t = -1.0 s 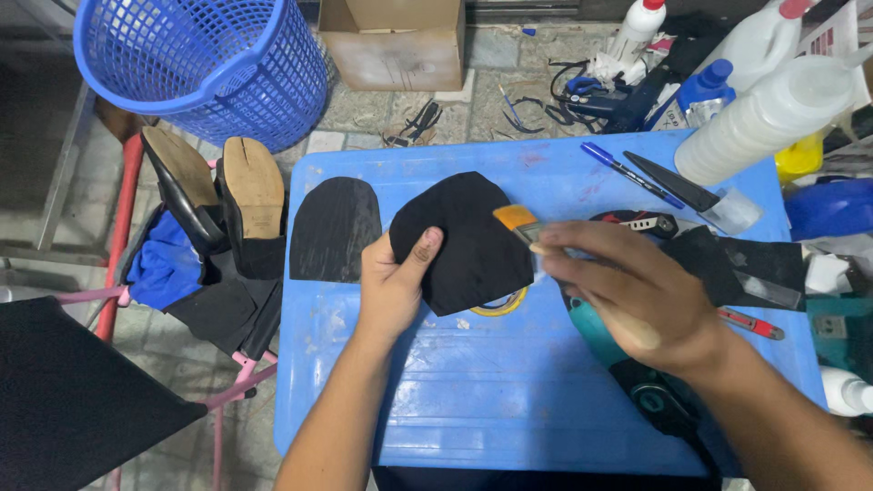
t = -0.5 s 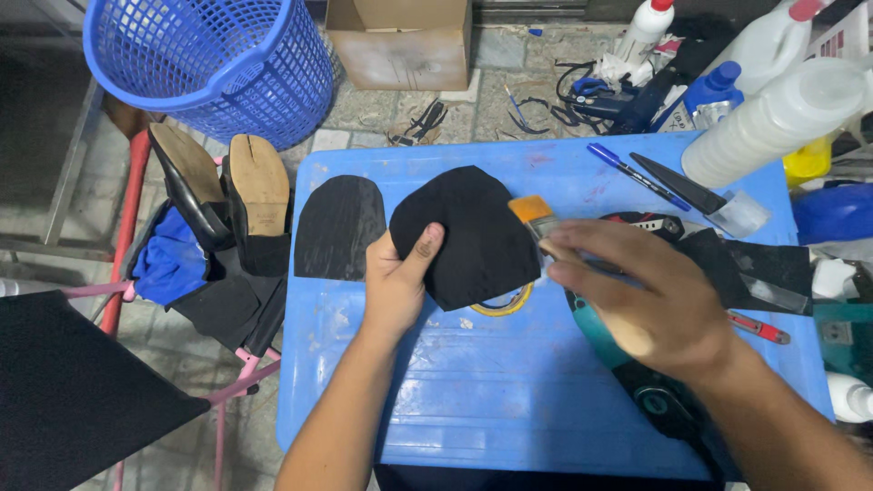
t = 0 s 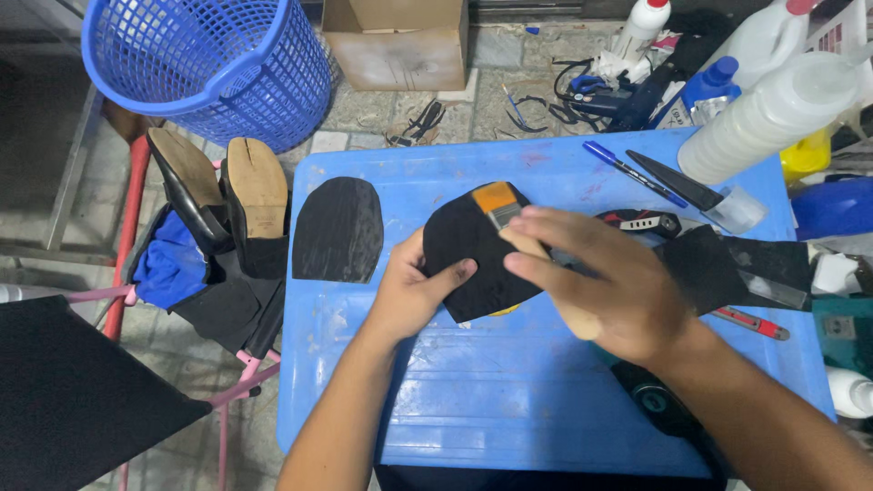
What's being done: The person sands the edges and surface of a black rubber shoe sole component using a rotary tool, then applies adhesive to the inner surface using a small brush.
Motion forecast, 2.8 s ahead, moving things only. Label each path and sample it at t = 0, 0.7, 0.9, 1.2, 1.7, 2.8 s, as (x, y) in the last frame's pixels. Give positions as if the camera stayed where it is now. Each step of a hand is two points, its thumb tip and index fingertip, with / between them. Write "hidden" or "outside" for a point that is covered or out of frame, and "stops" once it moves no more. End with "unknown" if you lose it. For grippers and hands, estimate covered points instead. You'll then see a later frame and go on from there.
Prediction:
black rubber sole piece: (480, 254) (468, 237) (468, 236) (467, 243) (486, 268) (456, 208)
small wooden-handled brush with orange bristles: (529, 248) (536, 330) (609, 267) (611, 255) (568, 257) (538, 285)
left hand: (471, 266)/(470, 225) (409, 219)/(432, 198) (433, 239)/(427, 200) (436, 258)/(416, 212) (470, 262)/(481, 240) (406, 215)/(427, 203)
right hand: (542, 281)/(517, 260) (538, 343)/(524, 327) (582, 267)/(602, 289) (526, 279)/(561, 279) (521, 242)/(562, 244) (508, 290)/(480, 258)

